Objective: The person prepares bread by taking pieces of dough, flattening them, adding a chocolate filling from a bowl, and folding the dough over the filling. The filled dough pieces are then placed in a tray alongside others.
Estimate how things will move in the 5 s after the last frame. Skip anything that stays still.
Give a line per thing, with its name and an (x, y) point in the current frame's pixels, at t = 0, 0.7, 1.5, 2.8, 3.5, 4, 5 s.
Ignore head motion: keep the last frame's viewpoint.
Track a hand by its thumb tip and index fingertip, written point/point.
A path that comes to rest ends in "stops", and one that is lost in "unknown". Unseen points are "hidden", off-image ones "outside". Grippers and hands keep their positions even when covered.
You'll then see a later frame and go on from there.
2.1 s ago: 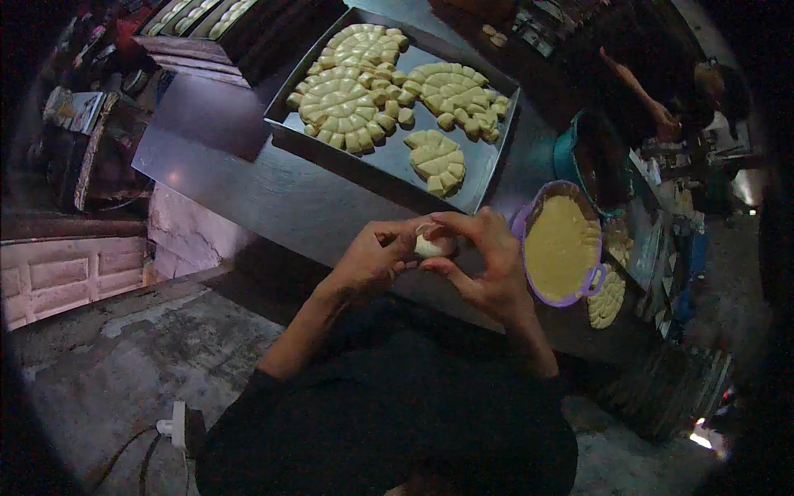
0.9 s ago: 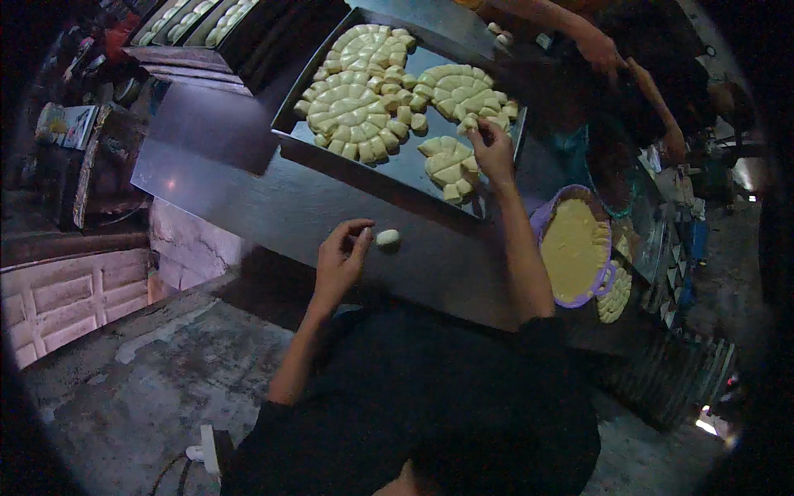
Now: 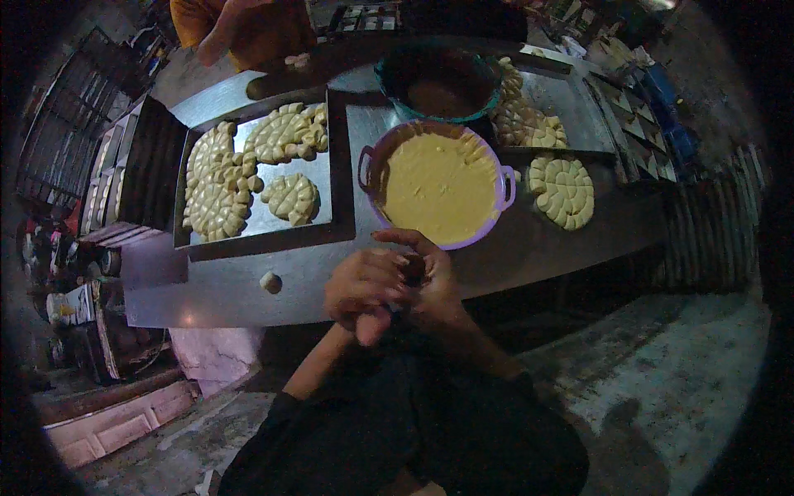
pale dough piece: hidden hidden (357, 156) (328, 331) (285, 304) (268, 282) (269, 279)
left hand: (378, 339)/(387, 280) (365, 221)/(374, 220) (328, 167)/(357, 164) (333, 333)/(336, 308) (272, 301)/(278, 295) (244, 285)/(238, 269) (261, 270)/(267, 250)
right hand: (383, 283)/(376, 237) (417, 102)/(421, 101) (366, 134)/(367, 113) (351, 322)/(338, 310) (273, 317)/(274, 293) (267, 264)/(261, 255) (290, 264)/(279, 230)

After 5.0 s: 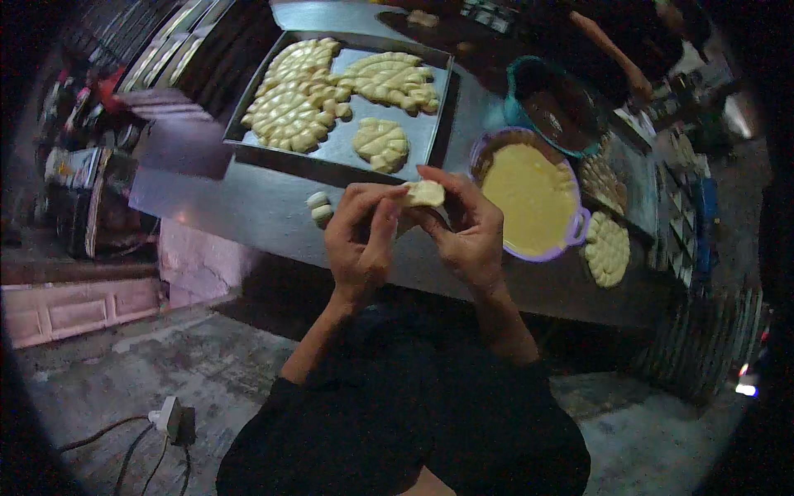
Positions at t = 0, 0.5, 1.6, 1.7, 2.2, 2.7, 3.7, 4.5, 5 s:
pale dough piece: (423, 193) (481, 234) (475, 131) (472, 134) (477, 195) (467, 309) (345, 245) (341, 204) (341, 204)
left hand: (384, 205)/(394, 187) (498, 263)/(503, 212) (449, 120)/(472, 133) (442, 119)/(466, 130) (480, 218)/(481, 178) (461, 283)/(465, 268) (337, 236)/(341, 235) (287, 196)/(288, 206) (333, 195)/(324, 183)
right hand: (415, 212)/(419, 172) (502, 236)/(524, 177) (492, 115)/(493, 97) (494, 126)/(489, 109) (491, 224)/(491, 195) (475, 329)/(476, 320) (326, 251)/(335, 224) (362, 118)/(368, 112) (359, 171)/(356, 160)

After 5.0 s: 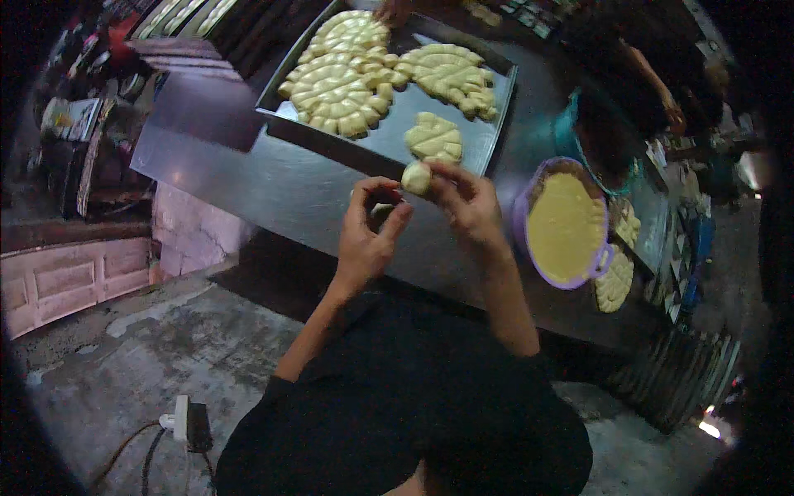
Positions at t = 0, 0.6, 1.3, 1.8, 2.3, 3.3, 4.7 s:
pale dough piece: (417, 177) hidden hidden (588, 157) (554, 187) (551, 345) (379, 186)
left hand: (405, 204)/(393, 188) (575, 339)/(579, 294) (532, 190)/(529, 167) (524, 144)/(526, 140) (531, 162)/(540, 170) (557, 332)/(558, 314) (369, 225)/(372, 184)
right hand: (433, 182)/(427, 166) (548, 299)/(555, 260) (584, 139)/(588, 128) (599, 139)/(588, 139) (569, 200)/(569, 177) (555, 338)/(567, 339) (391, 214)/(381, 171)

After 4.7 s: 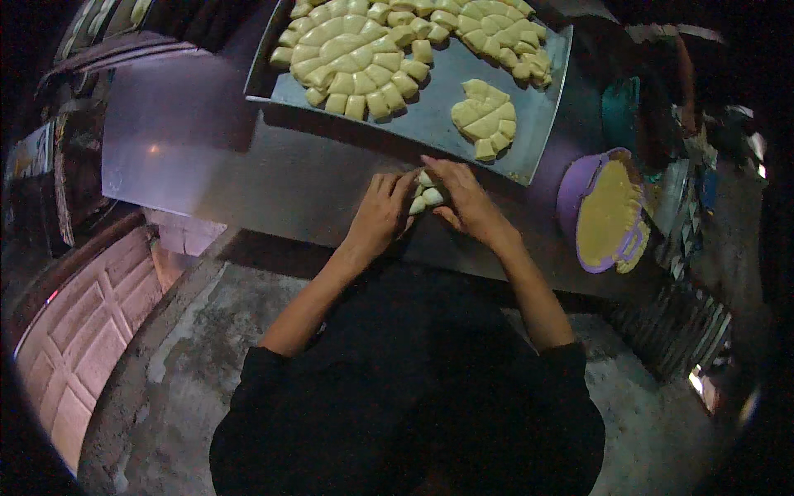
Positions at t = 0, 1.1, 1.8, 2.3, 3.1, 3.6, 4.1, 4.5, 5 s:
pale dough piece: hidden (501, 152) (569, 177) (618, 200) (637, 151) (634, 252) (625, 316) (615, 333) (580, 361)
left hand: (412, 217)/(417, 174) (444, 241)/(439, 220) (596, 385)/(630, 350) (627, 230)/(613, 159) (596, 163)/(593, 153) (628, 261)/(632, 241) (621, 327)/(632, 307) (617, 339)/(620, 322) (590, 371)/(593, 351)
right hand: (440, 207)/(430, 161) (510, 155)/(501, 149) (607, 331)/(627, 288) (634, 210)/(636, 176) (657, 150)/(646, 131) (634, 276)/(651, 249) (621, 351)/(638, 335) (605, 355)/(621, 363) (588, 368)/(598, 372)

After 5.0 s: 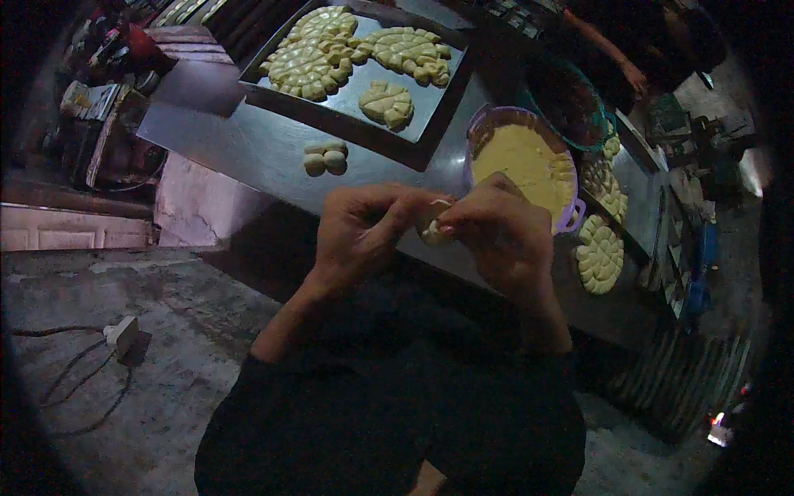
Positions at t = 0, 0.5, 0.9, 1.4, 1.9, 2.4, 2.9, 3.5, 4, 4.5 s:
pale dough piece: (434, 224) (343, 167) (336, 186) (353, 159) stops
pale dough piece: hidden hidden hidden hidden (405, 116) (454, 158) (527, 175) (529, 78) (544, 112) (505, 103)
left hand: (435, 211)/(442, 196) (325, 151)/(346, 160) (326, 172)/(330, 169) (308, 147)/(313, 135) (374, 123)/(390, 91) (446, 147)/(456, 149) (501, 241)/(523, 182) (465, 116)/(462, 102) (468, 96)/(476, 103) (480, 81)/(500, 95)
right hand: (448, 231)/(453, 213) (328, 182)/(330, 122) (323, 188)/(340, 170) (369, 148)/(376, 147) (394, 114)/(406, 122) (468, 183)/(480, 152) (494, 193)/(506, 156) (526, 81)/(535, 68) (552, 96)/(551, 99) (513, 115)/(522, 94)

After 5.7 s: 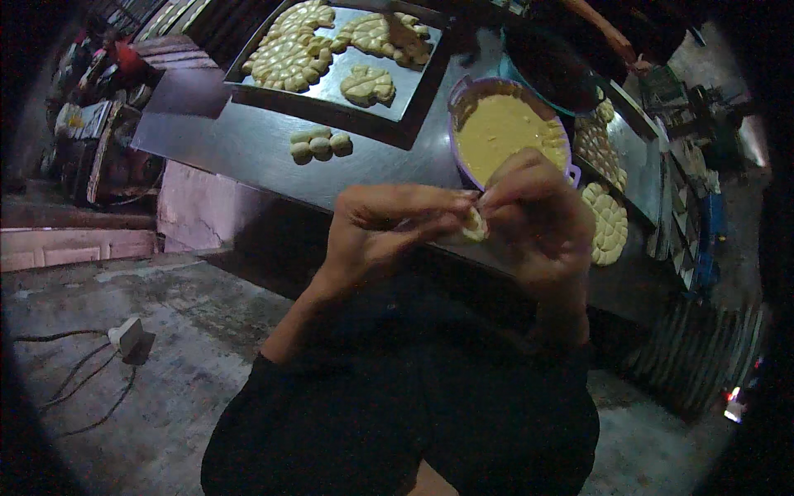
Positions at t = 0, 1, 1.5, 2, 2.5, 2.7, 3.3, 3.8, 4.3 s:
pale dough piece: (474, 224) (342, 140) (330, 137) (338, 130) stops
pale dough piece: hidden hidden (381, 91) (388, 95) (386, 162) (449, 150) (430, 109) (456, 72) (472, 50)
left hand: (448, 224)/(461, 201) (322, 158)/(320, 121) (327, 167)/(331, 132) (318, 146)/(317, 124) (386, 143)/(405, 154) (442, 149)/(432, 125) (434, 134)/(455, 99) (422, 91)/(430, 99) (444, 46)/(465, 65)
right hand: (473, 242)/(482, 203) (348, 144)/(351, 133) (338, 158)/(328, 121) (382, 92)/(397, 91) (405, 150)/(414, 127) (454, 164)/(460, 134) (454, 109)/(469, 76) (525, 70)/(528, 70) (487, 46)/(488, 38)

